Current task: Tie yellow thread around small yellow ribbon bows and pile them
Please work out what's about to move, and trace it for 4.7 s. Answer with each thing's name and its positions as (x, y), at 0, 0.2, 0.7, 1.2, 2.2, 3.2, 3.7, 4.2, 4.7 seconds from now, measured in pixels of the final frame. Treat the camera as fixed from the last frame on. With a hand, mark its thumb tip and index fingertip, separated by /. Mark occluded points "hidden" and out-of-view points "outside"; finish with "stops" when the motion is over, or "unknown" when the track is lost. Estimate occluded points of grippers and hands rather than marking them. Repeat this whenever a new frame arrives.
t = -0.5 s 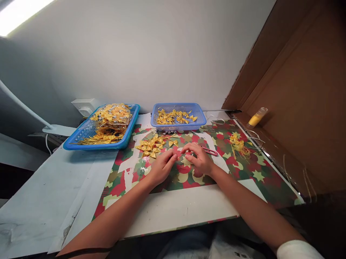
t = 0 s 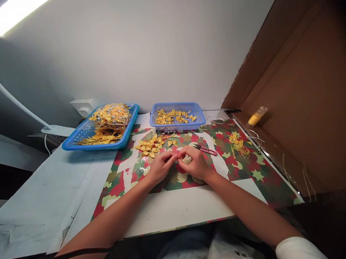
left hand: (177, 155)/(178, 161) (176, 153)/(177, 160) (175, 153)/(176, 159) (175, 153)/(176, 159) (178, 160)/(176, 157) (176, 156)/(172, 165) (173, 154)/(166, 163) (172, 152)/(166, 162) (171, 151)/(164, 161)
right hand: (180, 159)/(182, 161) (183, 162)/(183, 163) (177, 156)/(175, 162) (176, 157)/(175, 159) (176, 156)/(175, 160) (177, 159)/(178, 162) (179, 160)/(179, 164) stops

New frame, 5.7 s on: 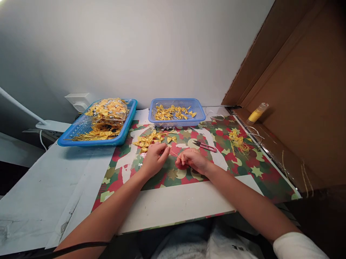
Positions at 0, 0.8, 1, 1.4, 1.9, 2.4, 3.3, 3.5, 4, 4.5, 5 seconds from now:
pink thread snips: (205, 146) (205, 146) (205, 146) (205, 146) (205, 146) (205, 146) (195, 138) (188, 142) (183, 148) (185, 144) (191, 141)
left hand: (169, 147)/(162, 156) (167, 146)/(160, 155) (166, 146)/(159, 155) (173, 154)/(171, 153) (175, 153)/(163, 163) (172, 150)/(161, 163) (172, 148)/(176, 155) (172, 149)/(176, 157) (174, 150)/(176, 158) (175, 151)/(177, 159) (158, 147)/(163, 155)
right hand: (184, 160)/(184, 164) (185, 158)/(187, 162) (185, 158)/(187, 163) (189, 155)/(188, 160) (189, 156)/(189, 161) (182, 157)/(183, 166) (197, 142)/(200, 145) (189, 143)/(186, 146) (185, 145)/(182, 157) (186, 142)/(184, 153) (188, 143)/(188, 147)

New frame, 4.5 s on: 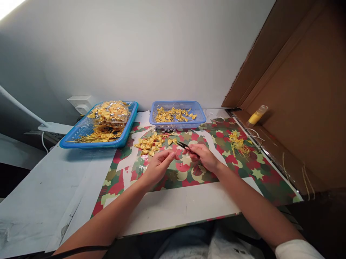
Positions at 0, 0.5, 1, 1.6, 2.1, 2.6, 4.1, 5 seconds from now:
yellow thread: (175, 152) (177, 149) (188, 174) (187, 171) (189, 169) (180, 175) stops
pink thread snips: (186, 147) (192, 143) (199, 145) stops
small yellow ribbon bow: (172, 142) (172, 142) (172, 142) (172, 142) (171, 137) (176, 152) stops
left hand: (176, 153)/(178, 161) (159, 149)/(164, 158) (194, 192)/(191, 200) (173, 142)/(173, 139) (173, 139)/(170, 140) (176, 156)/(174, 154) (175, 158)/(177, 150) (174, 155)/(175, 147)
right hand: (187, 144)/(185, 155) (189, 145)/(189, 149) (183, 147)/(182, 151) (195, 137)/(192, 138) (189, 143)/(190, 147) (180, 156)/(178, 160) (182, 159)/(183, 164) (183, 157)/(183, 161)

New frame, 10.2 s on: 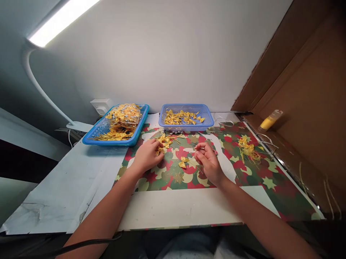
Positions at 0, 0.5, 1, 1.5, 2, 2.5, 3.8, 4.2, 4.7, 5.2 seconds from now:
yellow thread: (195, 163) (194, 164) (195, 167) (186, 159) (186, 159) (185, 158) (192, 165) (197, 155) (189, 161) (186, 157)
small silver bell: hidden hidden hidden (180, 153) (183, 158) hidden (188, 173) (185, 164) stops
left hand: (161, 152)/(162, 150) (165, 146)/(164, 141) (162, 144)/(162, 145) (181, 151)/(183, 151) (186, 160)/(185, 155) (184, 158)/(183, 160) (185, 163)/(180, 162) (184, 161)/(182, 165) (187, 161)/(182, 167) (185, 157)/(181, 164)
right hand: (197, 152)/(195, 151) (194, 152)/(193, 151) (193, 152)/(192, 153) (186, 158)/(185, 162) (186, 159)/(186, 163) (182, 168)/(181, 156) (200, 155)/(194, 161) (217, 150)/(217, 165) (190, 159)/(193, 169) (191, 153)/(186, 159)

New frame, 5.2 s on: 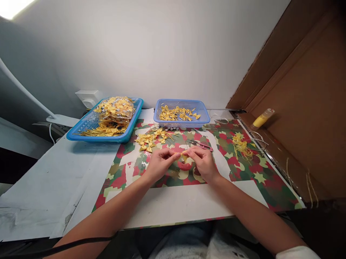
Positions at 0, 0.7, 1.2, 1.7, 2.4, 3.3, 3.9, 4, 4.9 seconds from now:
yellow thread: (182, 154) (185, 157) (186, 157) (186, 157) (183, 158) (183, 157) (182, 159) (182, 159) (211, 144)
left hand: (182, 154)/(177, 161) (183, 157)/(177, 158) (180, 157)/(177, 159) (178, 157)/(177, 159) (177, 158)/(176, 162) (180, 160)/(178, 164) (180, 161)/(181, 166) (181, 162)/(181, 167) (179, 158)/(179, 163)
right hand: (187, 150)/(183, 156) (187, 159)/(191, 168) (188, 160)/(193, 167) (188, 160)/(193, 167) (184, 161)/(189, 169) (187, 151)/(185, 156) (184, 158)/(180, 160) (184, 158)/(180, 161) (245, 124)/(244, 128)

